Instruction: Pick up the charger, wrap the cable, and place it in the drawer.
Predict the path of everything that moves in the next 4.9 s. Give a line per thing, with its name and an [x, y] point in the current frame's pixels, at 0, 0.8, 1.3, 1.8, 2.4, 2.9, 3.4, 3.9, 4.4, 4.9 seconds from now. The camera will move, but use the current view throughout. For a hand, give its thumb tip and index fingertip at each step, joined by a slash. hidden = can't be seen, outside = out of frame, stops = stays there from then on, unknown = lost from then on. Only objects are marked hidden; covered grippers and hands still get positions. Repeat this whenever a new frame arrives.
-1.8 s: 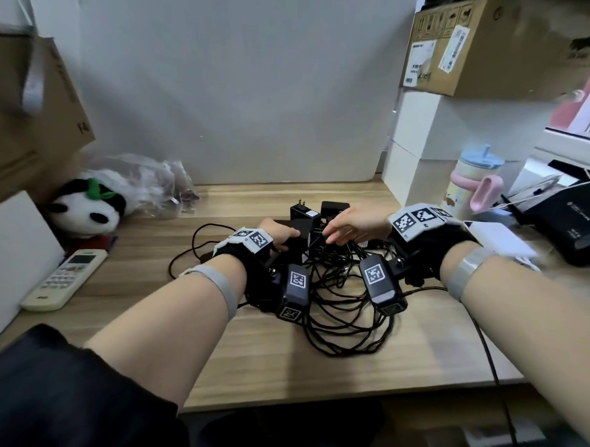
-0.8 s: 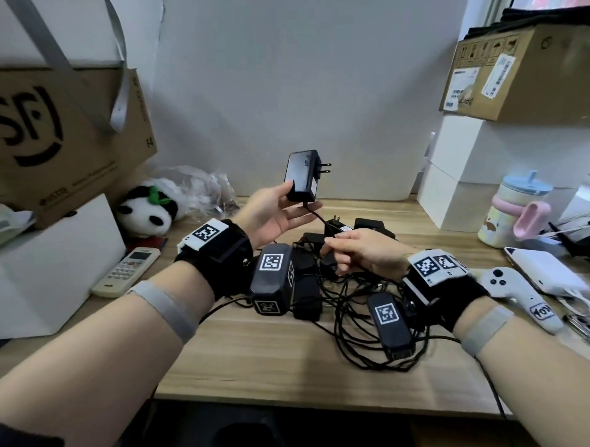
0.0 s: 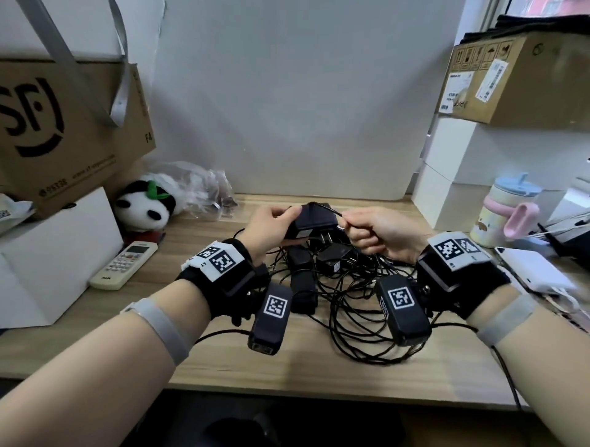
black charger with cable: [313, 220] [312, 219] [327, 254] [308, 218] [332, 248] [308, 224] [333, 257] [305, 221] [309, 212] [332, 265]
left hand: [300, 207]/[306, 220] [292, 211]/[301, 219] [318, 233]/[324, 236] [288, 210]/[300, 218] [317, 230]/[331, 236] [290, 215]/[300, 222] [321, 245]/[334, 248] [287, 218]/[293, 220] [289, 207]/[302, 215] [324, 247]/[332, 245]
right hand: [342, 215]/[344, 225] [330, 238]/[337, 255] [345, 212]/[349, 224] [328, 241]/[324, 259] [341, 226]/[356, 244] [335, 230]/[340, 250] [341, 237]/[353, 249] [329, 232]/[335, 252] [341, 231]/[349, 251] [350, 213]/[357, 228]

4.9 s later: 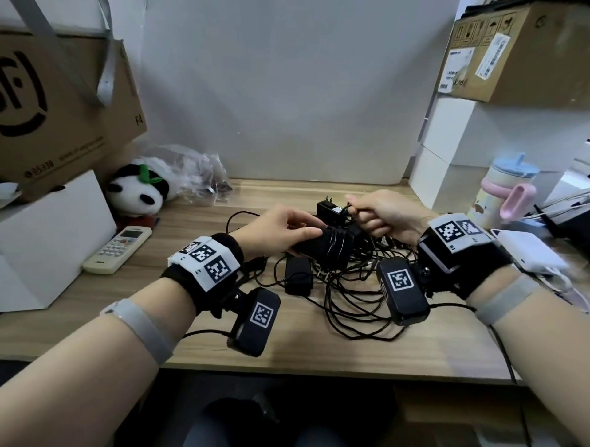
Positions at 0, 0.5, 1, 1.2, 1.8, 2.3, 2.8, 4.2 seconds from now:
black charger with cable: [327, 246] [310, 200] [316, 224] [314, 224] [308, 231] [314, 239] [323, 199] [320, 174]
left hand: [319, 228]/[327, 226] [289, 201]/[299, 204] [316, 226]/[326, 223] [313, 226]/[313, 223] [318, 244]/[320, 223] [312, 231]/[325, 232] [321, 189]/[335, 192] [316, 165]/[329, 169]
right hand: [345, 193]/[352, 208] [332, 218]/[318, 232] [341, 221]/[345, 225] [360, 209]/[354, 216] [332, 222]/[331, 237] [330, 243]/[330, 249] [343, 198]/[341, 205] [335, 169]/[336, 174]

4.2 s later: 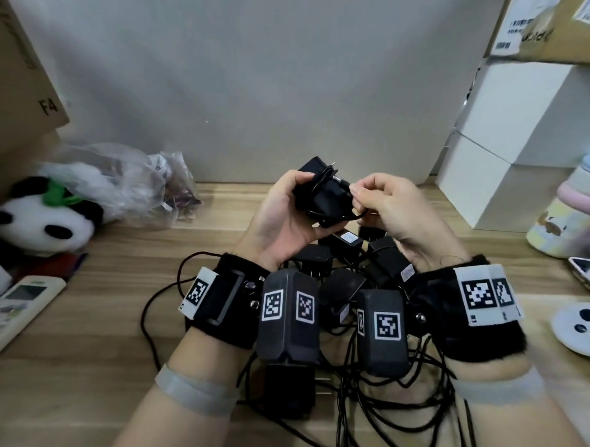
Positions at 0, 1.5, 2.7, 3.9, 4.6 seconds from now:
black charger with cable: [323, 194] [334, 188] [340, 212] [349, 222] [353, 204]
left hand: [316, 179]/[338, 184] [344, 188]/[328, 163] [333, 187]/[330, 190] [338, 208]/[344, 193] [330, 183]/[345, 195]
right hand: [348, 186]/[350, 196] [364, 187]/[365, 193] [356, 193]/[356, 203] [367, 189]/[363, 194] [399, 148]/[394, 167]

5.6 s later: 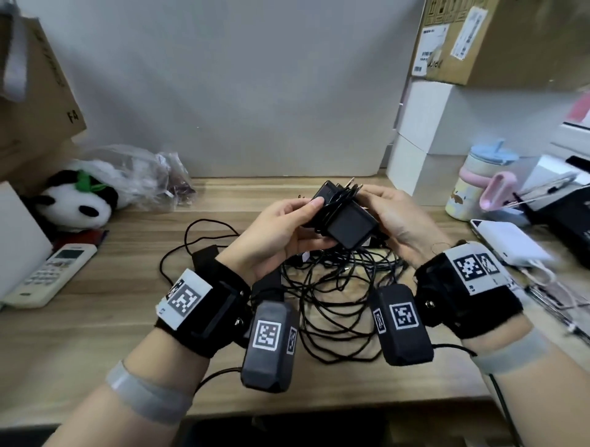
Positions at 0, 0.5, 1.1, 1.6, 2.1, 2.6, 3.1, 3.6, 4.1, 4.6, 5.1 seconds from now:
black charger with cable: [341, 215] [416, 287] [503, 405] [444, 443] [444, 433] outside outside outside outside outside hidden
wooden drawer with white handle: hidden outside outside outside [503, 444] outside outside stops
left hand: [319, 201]/[335, 209] [407, 254]/[419, 274] [514, 405]/[517, 394] [458, 439]/[451, 434] [453, 425]/[450, 423] outside/[449, 440] outside outside outside outside outside
right hand: [350, 190]/[339, 197] [416, 277]/[399, 268] [531, 402]/[501, 405] outside/[481, 444] [475, 446]/[473, 437] outside outside outside outside outside [439, 430]/[435, 424]

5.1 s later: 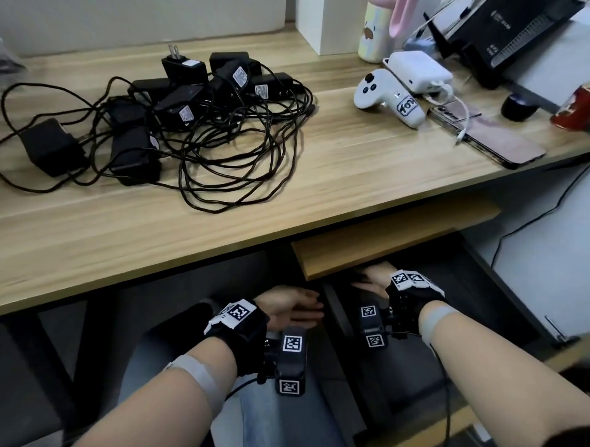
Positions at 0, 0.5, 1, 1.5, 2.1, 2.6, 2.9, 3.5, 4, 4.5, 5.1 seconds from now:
black charger with cable: [53, 147] [53, 147] [53, 147] [57, 143] [60, 138] outside outside outside outside outside outside
left hand: [313, 304]/[318, 299] [322, 312]/[328, 334] [234, 150]/[237, 164] [53, 107]/[70, 104] [92, 139]/[70, 147] outside outside outside outside outside outside
right hand: [357, 264]/[357, 262] [384, 287]/[382, 299] [292, 124]/[287, 157] [168, 97]/[178, 111] [133, 105]/[122, 117] [106, 42]/[73, 12] [66, 1]/[75, 17] outside outside unknown

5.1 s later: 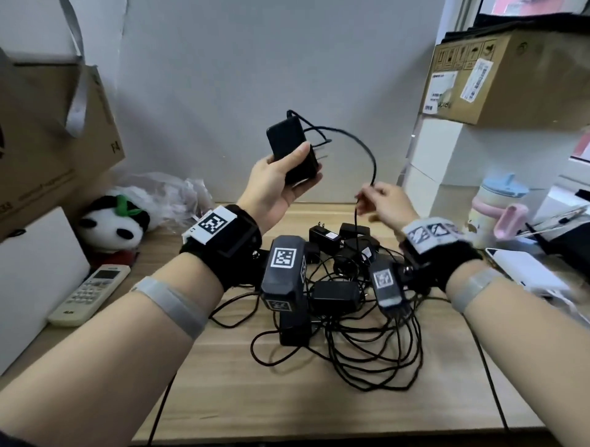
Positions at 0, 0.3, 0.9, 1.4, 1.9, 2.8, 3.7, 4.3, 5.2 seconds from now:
black charger with cable: [292, 150] [311, 188] [305, 195] [314, 177] [318, 179] [310, 168] [328, 207] [314, 172] [305, 174]
left hand: [307, 151]/[309, 154] [324, 191]/[322, 187] [310, 190]/[299, 196] [309, 181]/[313, 186] [310, 183]/[304, 183] [299, 175]/[302, 172] [318, 204]/[318, 197] [305, 179]/[302, 173] [297, 181]/[295, 177]
right hand: [363, 187]/[356, 200] [395, 76]/[382, 80] [370, 205]/[364, 200] [333, 193]/[321, 201] [302, 214]/[302, 230] [318, 194]/[310, 204] [343, 176]/[342, 194] [309, 203]/[303, 219] [316, 203]/[313, 219]

